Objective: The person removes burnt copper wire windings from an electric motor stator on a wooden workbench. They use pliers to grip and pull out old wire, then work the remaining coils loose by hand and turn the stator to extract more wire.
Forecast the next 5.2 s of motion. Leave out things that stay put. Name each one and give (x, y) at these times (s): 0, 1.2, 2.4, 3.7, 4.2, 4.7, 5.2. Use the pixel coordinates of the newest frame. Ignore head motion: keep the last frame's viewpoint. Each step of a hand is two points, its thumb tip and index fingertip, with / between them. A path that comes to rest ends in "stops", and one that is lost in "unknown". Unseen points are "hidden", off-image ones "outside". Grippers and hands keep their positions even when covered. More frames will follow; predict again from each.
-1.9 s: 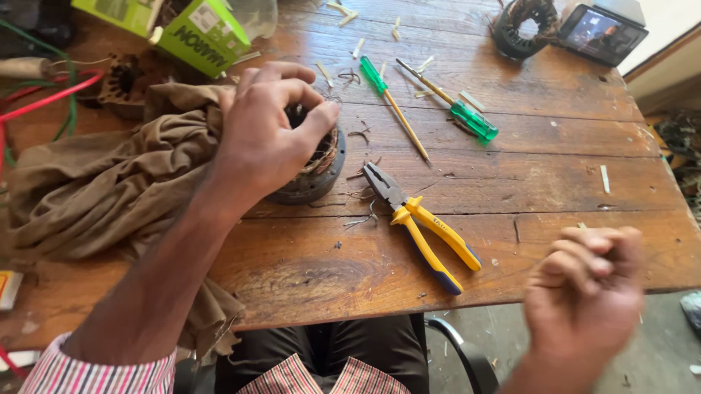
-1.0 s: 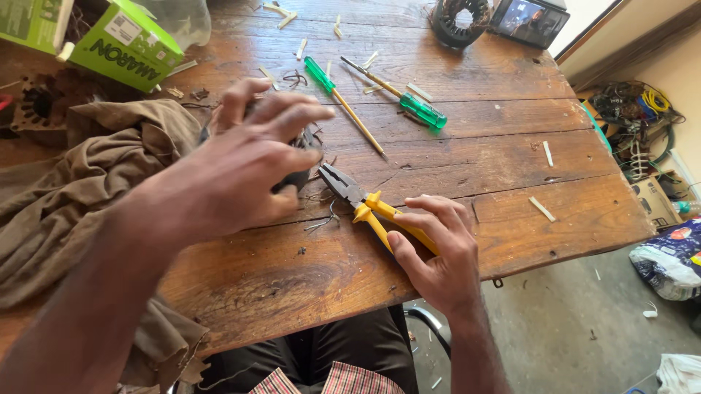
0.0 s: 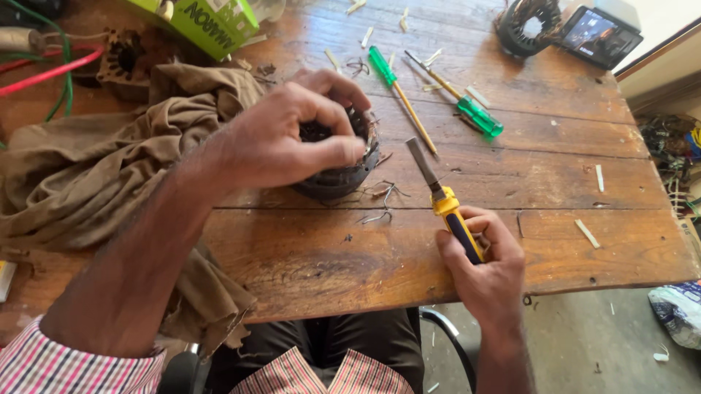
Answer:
yellow-handled pliers: (448, 208) (430, 202) (410, 181) (438, 220) (358, 256) (350, 240) (361, 226)
round motor stator with burnt windings: (331, 146) (319, 151) (319, 152) (352, 147) stops
left hand: (355, 161)/(346, 156) (353, 150)/(353, 141) (363, 158)/(355, 152) (389, 125)/(379, 116) (371, 131)/(361, 120) (364, 124)/(355, 102) (371, 142)/(359, 126)
right hand: (443, 232)/(455, 228) (429, 236)/(439, 208) (420, 207)/(426, 189) (420, 240)/(435, 225) (382, 305)/(346, 291) (361, 312)/(332, 275) (366, 296)/(366, 280)

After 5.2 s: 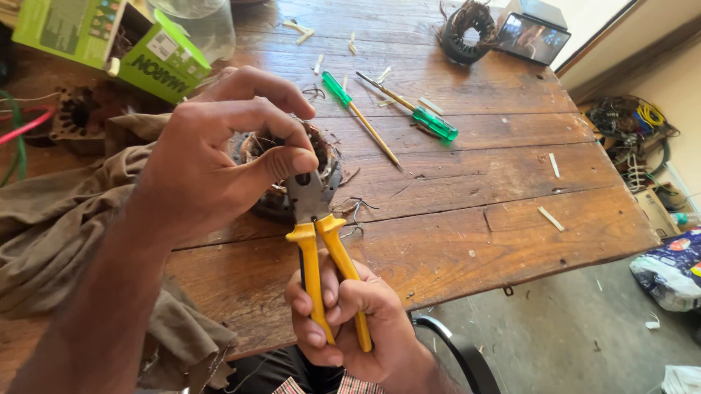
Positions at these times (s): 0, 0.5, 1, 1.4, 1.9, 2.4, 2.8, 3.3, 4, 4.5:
yellow-handled pliers: (319, 243) (413, 224) (439, 184) stops
round motor stator with burnt windings: (287, 170) (287, 170) (287, 170) (287, 170) (296, 153) (291, 142) (290, 142) (285, 141) (288, 139) (300, 127)
left hand: (313, 163)/(301, 149) (326, 155)/(304, 149) (406, 280)/(404, 263) (362, 158)/(341, 162) (329, 201)/(314, 170) (311, 198)/(308, 163) (311, 196)/(307, 162) (313, 193)/(306, 159) (315, 177)/(311, 165) (329, 161)/(326, 149)
right hand: (337, 310)/(335, 294) (403, 251)/(418, 232) (404, 264)/(411, 232) (462, 287)/(459, 276) (338, 173)/(336, 146) (344, 162)/(328, 153) (340, 160)/(327, 154) (316, 163)/(330, 156) (355, 135)/(351, 137) (333, 153)/(335, 142)

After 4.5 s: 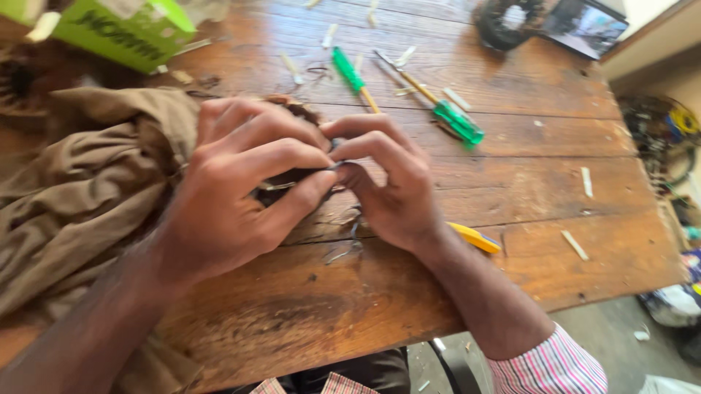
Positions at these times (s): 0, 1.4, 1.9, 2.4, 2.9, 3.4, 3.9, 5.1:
left hand: (327, 182)/(323, 167) (328, 173)/(324, 160) (311, 180)/(321, 146) (324, 191)/(327, 140) (322, 188)/(321, 168) (356, 230)/(342, 150) (373, 207)/(336, 164) (332, 195)/(325, 172)
right hand: (334, 166)/(337, 154) (336, 178)/(322, 156) (348, 149)/(346, 143) (336, 160)/(341, 146) (363, 147)/(347, 146) (355, 149)/(353, 126) (364, 146)/(350, 142) (342, 192)/(335, 157)

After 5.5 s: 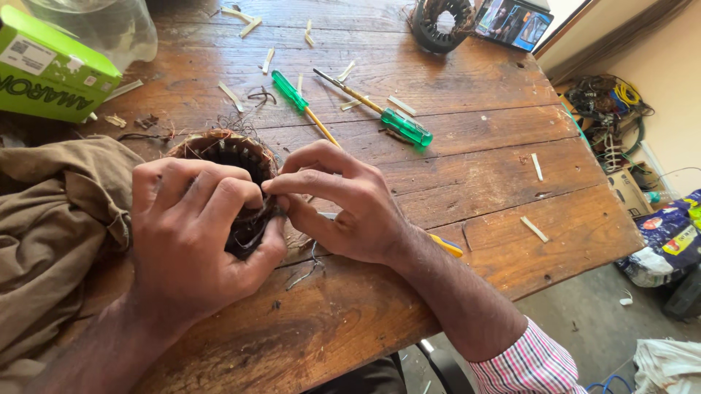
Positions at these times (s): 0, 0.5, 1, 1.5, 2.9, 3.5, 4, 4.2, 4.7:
left hand: (277, 214)/(253, 201) (253, 227)/(229, 217) (253, 231)/(235, 223) (257, 228)/(239, 214) (254, 222)/(241, 207) (253, 219)/(241, 206) (267, 232)/(252, 220) (277, 240)/(255, 217) (266, 226)/(248, 213)
right hand: (289, 206)/(271, 185) (272, 208)/(267, 196) (273, 210)/(267, 195) (271, 211)/(268, 195) (267, 206)/(262, 196) (263, 210)/(263, 182) (281, 194)/(280, 194) (277, 192)/(272, 187) (265, 209)/(262, 201)

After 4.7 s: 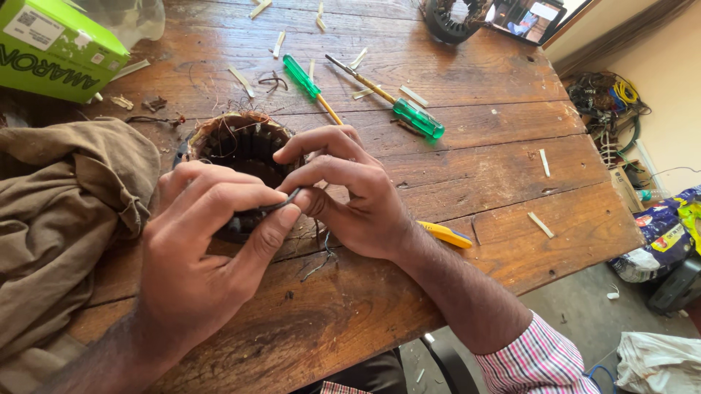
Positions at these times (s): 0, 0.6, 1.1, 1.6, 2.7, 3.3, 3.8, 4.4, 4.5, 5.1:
left hand: (293, 213)/(275, 199) (294, 229)/(281, 164) (288, 230)/(275, 168) (293, 226)/(277, 177) (284, 211)/(274, 175) (276, 218)/(278, 204) (281, 215)/(269, 198) (279, 218)/(268, 201) (282, 216)/(272, 195) (282, 217)/(272, 197)
right hand: (290, 195)/(287, 187) (289, 193)/(297, 195) (283, 204)/(292, 178) (295, 205)/(298, 186) (294, 190)/(305, 176) (294, 201)/(290, 185) (290, 202)/(295, 183) stops

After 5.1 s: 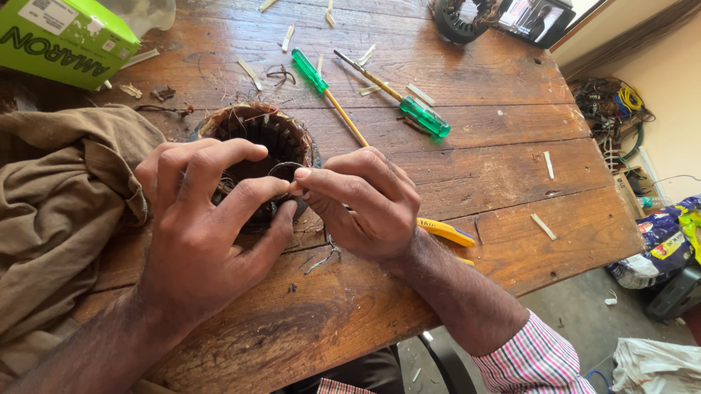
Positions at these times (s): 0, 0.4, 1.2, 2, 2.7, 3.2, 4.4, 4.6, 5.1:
left hand: (287, 207)/(278, 187) (292, 204)/(285, 187) (284, 208)/(281, 192) (273, 216)/(275, 200) (312, 226)/(295, 206) (304, 233)/(285, 225) (318, 247)/(272, 237) (304, 229)/(270, 227) (302, 223)/(277, 226)
right hand: (296, 192)/(305, 170) (298, 188)/(309, 167) (289, 211)/(294, 196) (295, 204)/(299, 170) (292, 200)/(285, 175) (293, 178)/(290, 190) (288, 209)/(293, 181) (291, 211)/(309, 194) (295, 203)/(316, 181)

